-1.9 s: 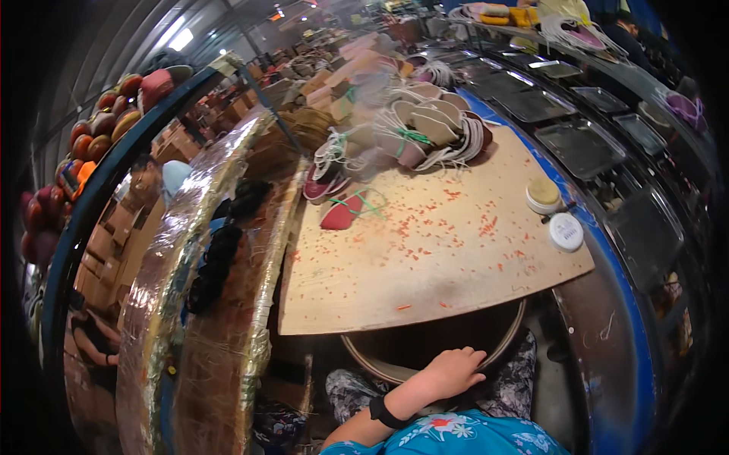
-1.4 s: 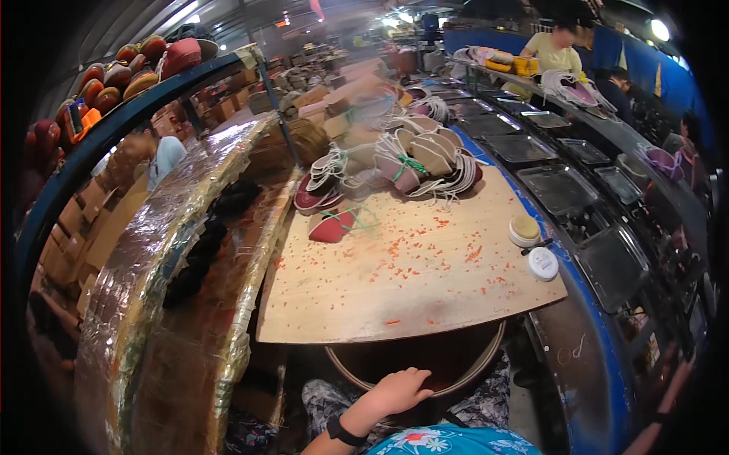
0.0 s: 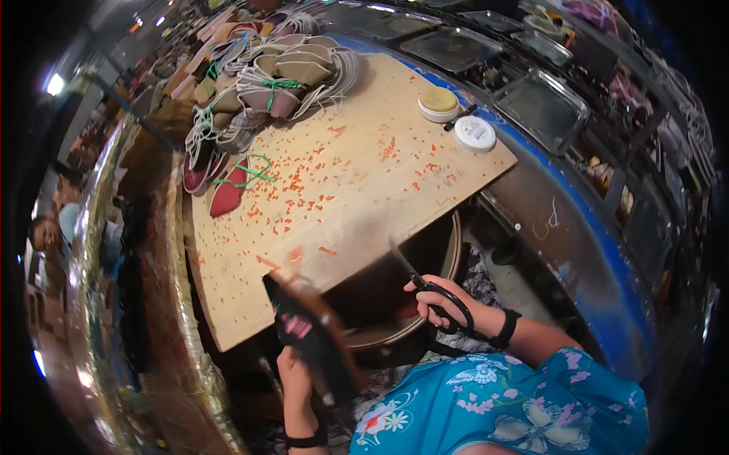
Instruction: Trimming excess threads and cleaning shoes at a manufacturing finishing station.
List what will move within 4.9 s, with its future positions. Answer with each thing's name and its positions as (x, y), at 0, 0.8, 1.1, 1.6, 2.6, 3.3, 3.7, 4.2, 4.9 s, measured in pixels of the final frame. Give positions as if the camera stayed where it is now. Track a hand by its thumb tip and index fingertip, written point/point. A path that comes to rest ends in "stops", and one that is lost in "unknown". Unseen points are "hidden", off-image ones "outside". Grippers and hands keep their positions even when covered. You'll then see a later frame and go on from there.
black-handled scissors: (428, 289) (371, 321) (384, 335) (400, 334) (380, 352) (440, 299) (417, 261) (421, 265) (432, 277)
pair of black floral shoes: (312, 336) (323, 363) (323, 356) (297, 347) (304, 335) (320, 307) (312, 312) (163, 317) hidden
left hand: (302, 342)/(310, 342) (307, 368)/(321, 366) (314, 360)/(326, 357) (289, 361)/(305, 350) (295, 326)/(310, 314) (340, 335)/(318, 324) (348, 369)/(331, 368) (155, 317)/(162, 309) (211, 208)/(196, 187)
right hand: (418, 297)/(407, 290) (368, 335)/(362, 307) (382, 360)/(371, 323) (407, 355)/(397, 324) (393, 371)/(373, 342) (436, 316)/(432, 291) (429, 269)/(418, 247) (428, 278)/(422, 248) (434, 287)/(430, 262)

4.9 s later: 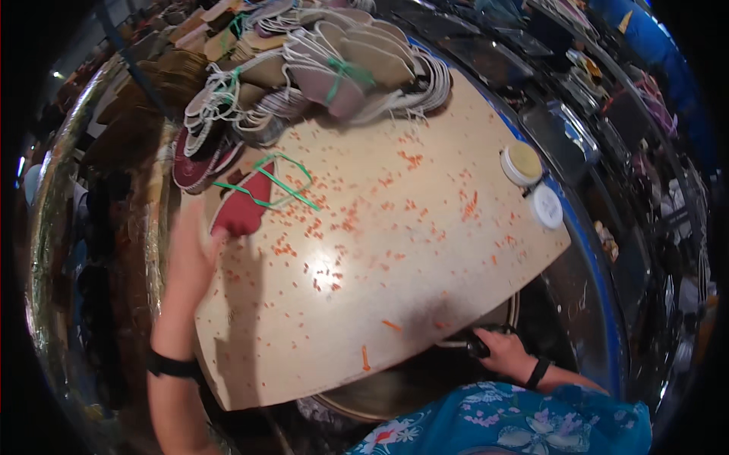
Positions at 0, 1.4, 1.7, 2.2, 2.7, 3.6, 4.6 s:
left hand: (217, 235)/(196, 199) (203, 280)/(185, 273) (328, 303)/(319, 268) (308, 274)/(280, 252) (401, 292)/(395, 275) (365, 272)/(361, 268) (227, 355)/(200, 342)

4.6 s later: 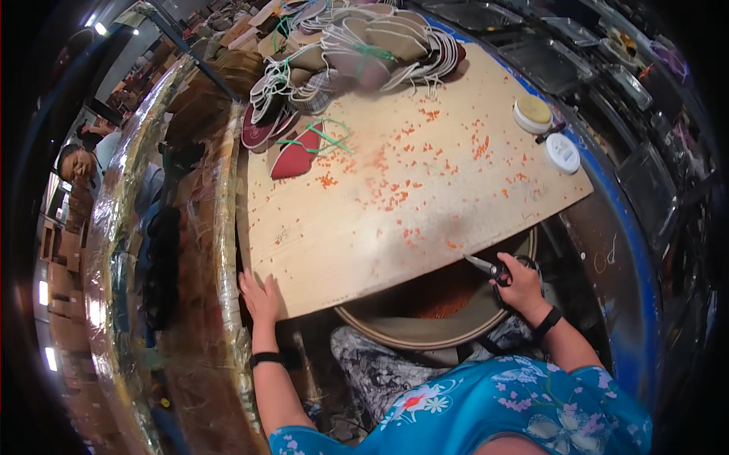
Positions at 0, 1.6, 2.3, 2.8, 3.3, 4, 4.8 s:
black-handled scissors: (498, 272) (491, 280) (494, 272) (491, 271) (642, 245) (694, 201) (528, 283)
pair of black floral shoes: hidden hidden hidden hidden (682, 232) (677, 214) (484, 282)
left hand: (269, 280)/(248, 269) (398, 261)/(381, 229) (445, 304)/(443, 278) (378, 282)/(359, 256) (465, 332)/(465, 317) (457, 336)/(448, 322) (398, 293)/(382, 275)
right hand: (495, 283)/(500, 254) (486, 287)/(496, 259) (491, 281)/(498, 256) (490, 284)/(497, 257) (637, 254)/(648, 236) (685, 209)/(695, 202) (513, 293)/(535, 255)

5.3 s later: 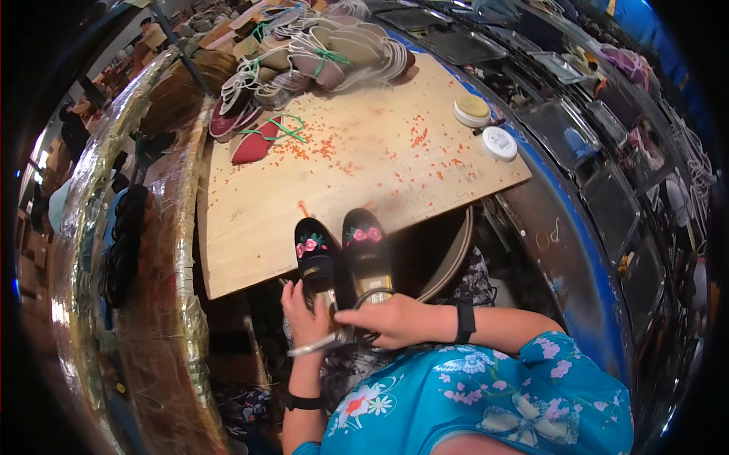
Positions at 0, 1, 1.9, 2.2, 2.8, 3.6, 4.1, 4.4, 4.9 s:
black-handled scissors: (351, 330) (375, 291) (420, 313) (424, 318) (395, 318) (415, 329) (420, 285) (403, 278) (346, 300)
pair of black floral shoes: (345, 267) (309, 328) (341, 314) (315, 315) (303, 303) (321, 299) (331, 272) (331, 274) (276, 317)
left hand: (320, 295)/(301, 283) (296, 340)/(302, 330) (325, 329)/(328, 320) (312, 310)/(321, 310) (297, 307)/(314, 294) (305, 297)/(313, 290) (330, 296)/(315, 295) (324, 298)/(316, 299) (286, 340)/(283, 343)
right hand: (374, 339)/(342, 313) (369, 315)/(369, 279) (408, 329)/(403, 304) (421, 337)/(412, 307) (401, 340)/(394, 312) (419, 346)/(409, 321) (422, 303)/(428, 283) (404, 296)/(410, 275) (351, 319)/(353, 293)

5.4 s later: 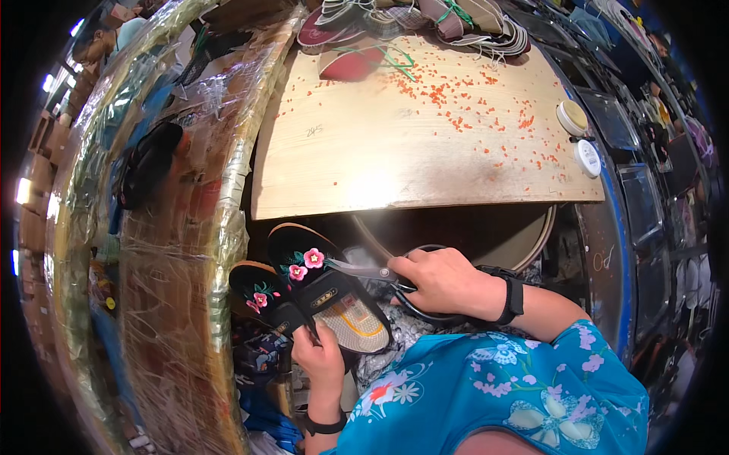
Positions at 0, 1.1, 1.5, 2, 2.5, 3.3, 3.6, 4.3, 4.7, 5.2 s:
black-handled scissors: (387, 276) (382, 278) (380, 277) (385, 277) (438, 264) (499, 244) (507, 233) (515, 229) (605, 274) (659, 288)
pair of black floral shoes: (312, 296) (310, 298) (309, 300) (313, 309) (184, 292) (229, 256) (282, 87) hidden hidden hidden
pair of black floral shoes: hidden hidden hidden hidden hidden hidden hidden hidden (675, 306) (653, 307)
left hand: (319, 320)/(313, 319) (315, 327)/(307, 318) (316, 328)/(311, 324) (308, 336)/(304, 328) (177, 304)/(174, 308) (170, 287)/(185, 286) (276, 86)/(257, 98) (402, 79)/(405, 68) (507, 244)/(505, 226) (506, 282)/(507, 251)
right hand: (398, 299)/(398, 268) (392, 293)/(388, 268) (387, 294)/(388, 268) (360, 283)/(363, 280) (428, 283)/(422, 267) (492, 260)/(499, 231) (500, 252)/(506, 221) (507, 242)/(513, 218) (603, 278)/(611, 265) (668, 304)/(682, 302)

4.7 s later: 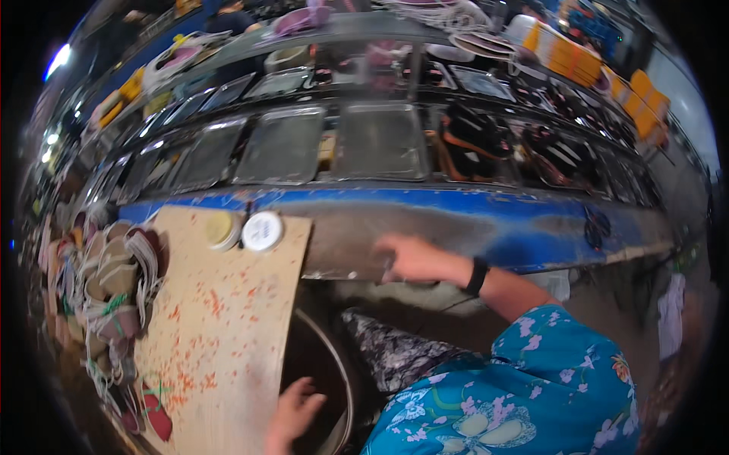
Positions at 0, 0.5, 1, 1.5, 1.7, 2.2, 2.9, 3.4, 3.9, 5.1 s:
black-handled scissors: (390, 267) (443, 149) (468, 83) outside outside (328, 391) (325, 444) (354, 441) (354, 452) (366, 441)
pair of black floral shoes: (472, 143) (463, 149) (460, 119) outside outside (303, 454) outside outside outside outside
left hand: (318, 395)/(304, 380) (362, 379)/(334, 366) (363, 375)/(337, 366) outside/(280, 448) outside (314, 450)/outside outside outside outside outside
right hand: (391, 278)/(383, 251) (469, 117)/(473, 94) (467, 94)/(467, 79) (338, 431)/outside outside (334, 407)/(315, 397) outside/(312, 439) outside/(334, 442) (378, 454)/(346, 447) (383, 449)/(356, 443)

